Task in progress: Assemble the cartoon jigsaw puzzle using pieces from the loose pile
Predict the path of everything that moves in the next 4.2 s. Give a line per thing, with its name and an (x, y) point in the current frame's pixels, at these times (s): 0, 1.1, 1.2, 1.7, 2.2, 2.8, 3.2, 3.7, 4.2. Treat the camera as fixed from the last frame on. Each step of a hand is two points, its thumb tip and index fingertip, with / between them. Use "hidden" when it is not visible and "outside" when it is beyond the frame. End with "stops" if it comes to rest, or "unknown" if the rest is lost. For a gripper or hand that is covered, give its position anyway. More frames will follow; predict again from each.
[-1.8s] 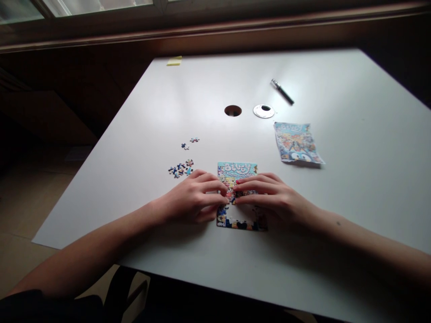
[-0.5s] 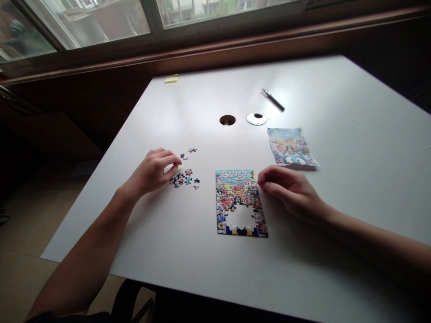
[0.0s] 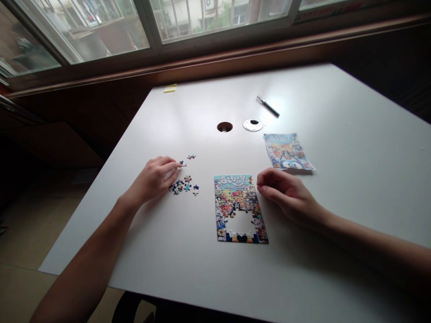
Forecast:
left hand: (178, 172)/(183, 169) (166, 183)/(164, 184) (165, 184)/(163, 184) (166, 181)/(163, 180) (163, 178)/(161, 178) (187, 179)/(189, 177) (188, 178)/(189, 177) (188, 178)/(192, 177) (195, 185)/(201, 183)
right hand: (260, 187)/(259, 187) (259, 188)/(260, 188) (259, 189)/(260, 188) (260, 189)/(261, 189) (259, 189)/(261, 189) (259, 189)/(261, 189) (258, 190)/(260, 190) (259, 190)/(261, 191) (257, 197)/(257, 196)

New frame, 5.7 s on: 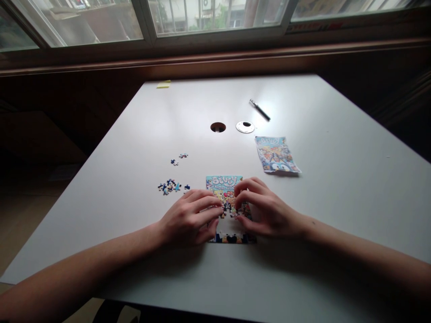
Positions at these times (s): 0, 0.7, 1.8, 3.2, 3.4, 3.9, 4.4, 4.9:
left hand: (214, 218)/(226, 212) (217, 219)/(225, 217) (217, 223)/(231, 215) (217, 223)/(226, 219) (217, 223)/(226, 219) (217, 224)/(226, 219) (207, 222)/(211, 222) (201, 228)/(201, 226)
right hand: (241, 216)/(239, 210) (235, 216)/(235, 211) (242, 211)/(233, 214) (239, 212)/(231, 215) (240, 212)/(231, 215) (241, 211)/(232, 215) (243, 205)/(244, 205) (243, 204)/(243, 205)

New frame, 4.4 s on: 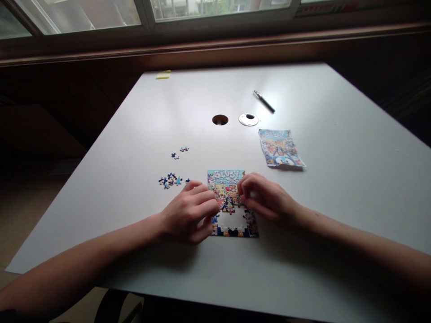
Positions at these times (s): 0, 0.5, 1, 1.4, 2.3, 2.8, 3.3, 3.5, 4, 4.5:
red and blue puzzle piece: (185, 149) (185, 149) (185, 149) (185, 149) (185, 149) (185, 149) (185, 149) (185, 149) (185, 149) (184, 163)
left hand: (208, 216)/(213, 216) (202, 222)/(202, 220) (200, 225)/(198, 221) (199, 226)/(199, 221) (199, 226)/(199, 222) (199, 228)/(198, 223) (198, 226)/(198, 222) (192, 217)/(189, 215) (159, 157)/(162, 159) (172, 162)/(184, 157)
right hand: (245, 199)/(246, 199) (245, 199)/(245, 199) (244, 198)/(244, 198) (244, 199)/(244, 199) (245, 199)/(244, 199) (244, 199)/(245, 199) (250, 200)/(250, 202) (253, 200)/(254, 202) (260, 201)/(262, 202) (263, 199)/(254, 199)

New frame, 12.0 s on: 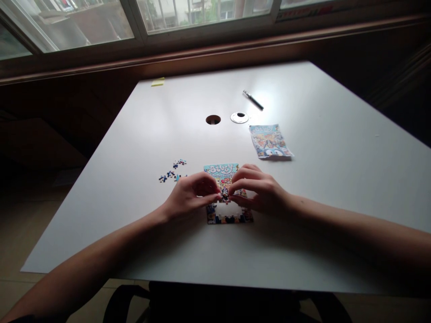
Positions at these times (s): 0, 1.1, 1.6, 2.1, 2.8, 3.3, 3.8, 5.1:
left hand: (221, 200)/(219, 190) (209, 191)/(215, 192) (211, 194)/(217, 194) (220, 199)/(224, 191) (221, 201)/(220, 191) (215, 210)/(226, 205) (216, 211)/(226, 205) (220, 219)/(230, 201)
right hand: (231, 197)/(231, 195) (237, 193)/(237, 194) (237, 193)/(238, 194) (232, 200)/(232, 197) (234, 199)/(234, 200) (240, 196)/(243, 196) (240, 193)/(238, 193) (239, 192)/(236, 193)

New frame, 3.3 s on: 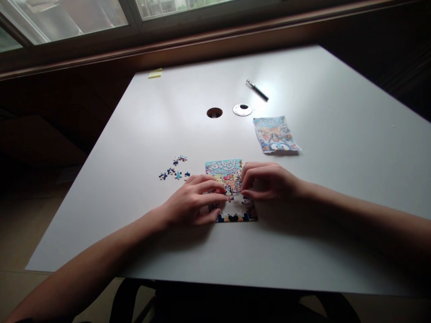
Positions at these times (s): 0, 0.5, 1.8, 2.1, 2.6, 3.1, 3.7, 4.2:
left hand: (217, 209)/(228, 203) (218, 210)/(229, 203) (223, 218)/(233, 199) (223, 220)/(234, 199) (224, 221)/(232, 198) (222, 220)/(233, 198) (173, 156)/(175, 155) (167, 156)/(169, 158)
right hand: (244, 194)/(246, 194) (244, 191)/(242, 191) (242, 189)/(240, 190) (241, 193)/(238, 192) (242, 192)/(237, 191) (242, 193)/(237, 191) (247, 177)/(247, 175) (247, 178)/(246, 177)

